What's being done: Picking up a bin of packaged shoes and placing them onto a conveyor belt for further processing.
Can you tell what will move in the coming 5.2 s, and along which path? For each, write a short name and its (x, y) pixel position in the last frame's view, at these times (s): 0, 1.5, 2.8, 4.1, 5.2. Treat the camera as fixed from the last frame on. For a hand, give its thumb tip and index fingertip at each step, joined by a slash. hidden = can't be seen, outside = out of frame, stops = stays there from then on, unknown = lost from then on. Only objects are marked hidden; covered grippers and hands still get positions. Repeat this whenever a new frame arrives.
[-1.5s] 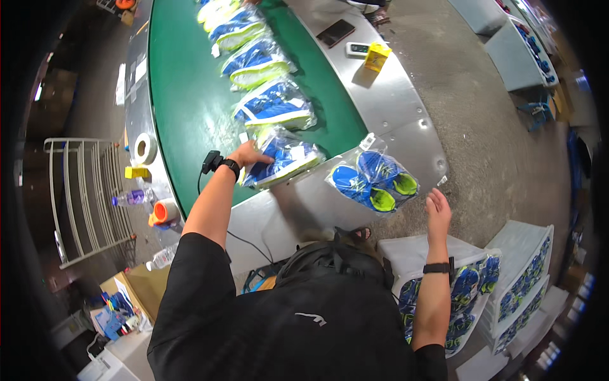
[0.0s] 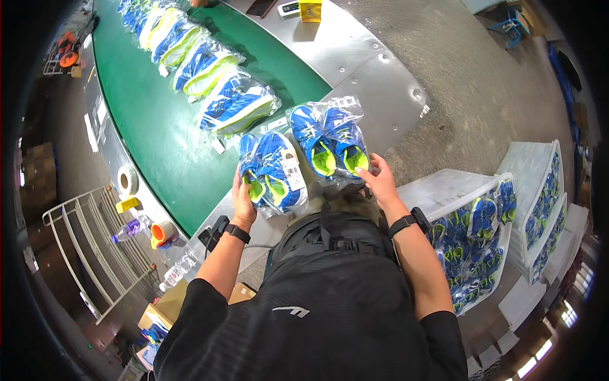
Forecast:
bagged pair of blue sneakers: (329, 141) (329, 139) (472, 260) (463, 233) (463, 233)
bagged pair of blue sneakers: (272, 171) (273, 169) (431, 246) (438, 239) (438, 239)
bagged pair of blue sneakers: (238, 107) (238, 107) (238, 107) (263, 121) (304, 149)
left hand: (251, 185)/(248, 163) (257, 183)/(245, 156) (426, 260)/(408, 234) (246, 128)/(225, 120) (301, 155)/(263, 142)
right hand: (359, 169)/(371, 155) (366, 160)/(360, 156) (477, 271)/(480, 259) (447, 260)/(453, 259) (385, 202)/(390, 186)

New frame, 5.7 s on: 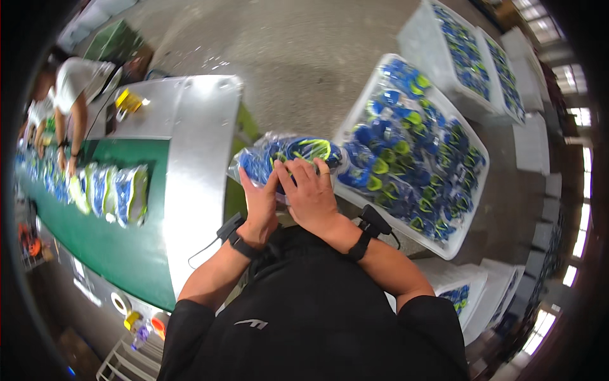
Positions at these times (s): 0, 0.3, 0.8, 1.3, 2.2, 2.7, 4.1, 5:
bagged pair of blue sneakers: (288, 160) (408, 193) (397, 192) (401, 200) stops
bagged pair of blue sneakers: (131, 193) (131, 193) (131, 193) (131, 193) (157, 211) (172, 207) (455, 177) (420, 165)
left hand: (277, 172)/(249, 165) (357, 208)/(347, 183) (246, 224)/(240, 219) (160, 213)/(152, 217) (167, 234)/(152, 230) (177, 216)/(163, 221) (435, 206)/(424, 183) (194, 223)/(188, 224)
right hand: (289, 198)/(284, 168) (414, 212)/(423, 191) (400, 223)/(405, 213) (407, 196)/(410, 193) (337, 184)/(338, 173) (295, 179)/(293, 167) (444, 191)/(450, 175) (428, 184)/(434, 177)

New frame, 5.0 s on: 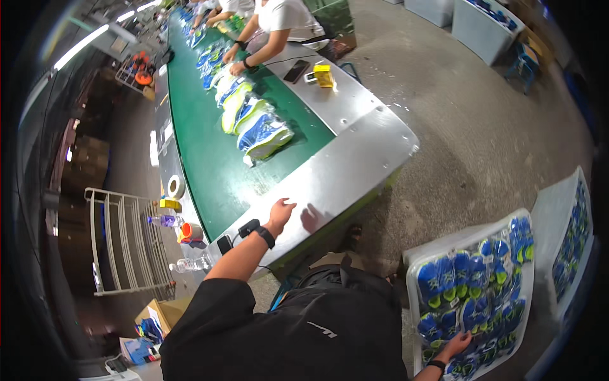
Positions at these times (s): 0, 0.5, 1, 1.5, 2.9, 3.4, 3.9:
bagged pair of blue sneakers: (265, 135) (271, 137) (285, 150) (292, 184) (499, 320) (499, 302) (499, 298)
left hand: (294, 204)/(288, 200) (257, 137)/(246, 132) (276, 160)/(267, 152) (281, 195)/(272, 183) (423, 295)/(424, 277) (346, 280)/(344, 271) (321, 277)/(318, 269)
right hand: (462, 332)/(470, 331) (443, 315)/(453, 309) (428, 303)/(434, 298) (415, 281)/(420, 274) (485, 341)/(501, 330) (485, 321)/(495, 314) (485, 313)/(494, 309)

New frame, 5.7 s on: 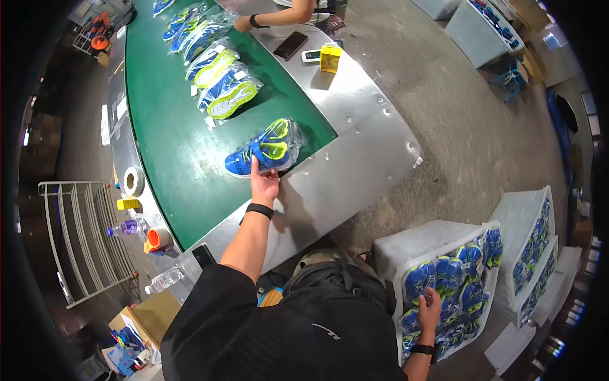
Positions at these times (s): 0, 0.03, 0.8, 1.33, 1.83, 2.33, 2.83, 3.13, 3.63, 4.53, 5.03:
bagged pair of blue sneakers: (265, 150) (264, 148) (450, 281) (487, 316) (494, 289) (486, 277) (488, 283) stops
bagged pair of blue sneakers: (228, 95) (228, 95) (228, 95) (228, 95) (228, 95) (228, 95) (228, 95) (228, 95) (252, 111) (362, 184) (475, 357)
left hand: (254, 158)/(263, 159) (252, 157)/(263, 157) (410, 254)/(417, 254) (450, 326)/(447, 317) (405, 305)/(399, 298) (382, 299)/(375, 290) (326, 252)/(319, 244) (280, 176)/(269, 164) (261, 136)/(244, 120) (303, 166)/(330, 165) (435, 326)/(435, 323)
right hand: (421, 298)/(428, 290) (421, 298)/(428, 290) (450, 299)/(454, 281) (491, 329)/(490, 319) (502, 299)/(504, 295) (478, 286)/(483, 286) (451, 318)/(457, 316) (438, 321)/(442, 319) (425, 319)/(434, 314) (423, 303)/(433, 293) (423, 346)/(451, 337)

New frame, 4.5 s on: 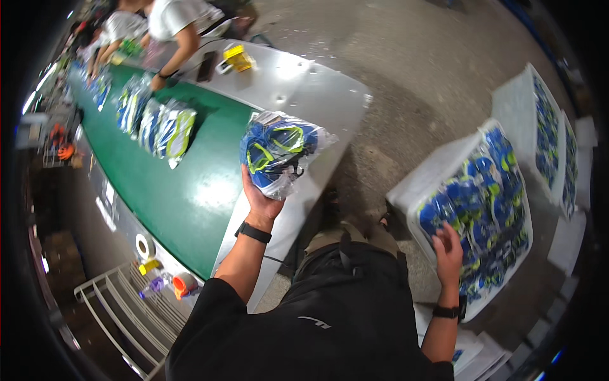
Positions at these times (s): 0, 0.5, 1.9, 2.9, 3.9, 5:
bagged pair of blue sneakers: (281, 152) (500, 270) (475, 281) hidden hidden (472, 280)
bagged pair of blue sneakers: (174, 131) (174, 131) (174, 131) (174, 131) (210, 151) (246, 178)
left hand: (244, 164)/(268, 150) (460, 262)/(462, 256) (411, 269)/(404, 263) (282, 210)/(273, 206) (214, 166)/(215, 173) (248, 218)/(239, 209)
right hand: (438, 241)/(445, 225) (455, 289)/(483, 267) (472, 275)/(478, 272) (470, 273)/(477, 269) (440, 264)/(446, 255) (423, 257)/(425, 251)

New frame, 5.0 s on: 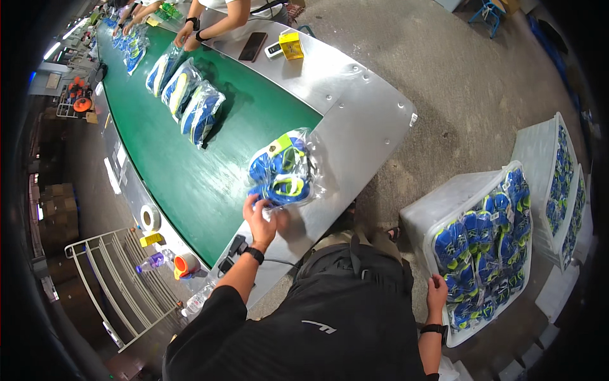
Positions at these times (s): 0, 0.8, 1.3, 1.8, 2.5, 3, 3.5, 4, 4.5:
bagged pair of blue sneakers: (284, 171) (279, 136) (415, 207) (491, 288) (516, 323) (516, 323) (514, 315) (496, 296) (502, 297)
left hand: (274, 211)/(266, 200) (271, 139)/(260, 136) (379, 209)/(385, 188) (461, 287)/(453, 245) (496, 325)/(499, 289) (494, 327)/(500, 293) (464, 317)/(468, 301) (427, 303)/(421, 290) (401, 292)/(394, 279)
right hand: (431, 280)/(434, 276) (434, 273)/(437, 267) (433, 240)/(451, 219) (477, 296)/(482, 279) (498, 329)/(500, 317) (500, 327)/(499, 314) (510, 320)/(512, 309) (490, 291)/(498, 288) (496, 294)/(504, 293)

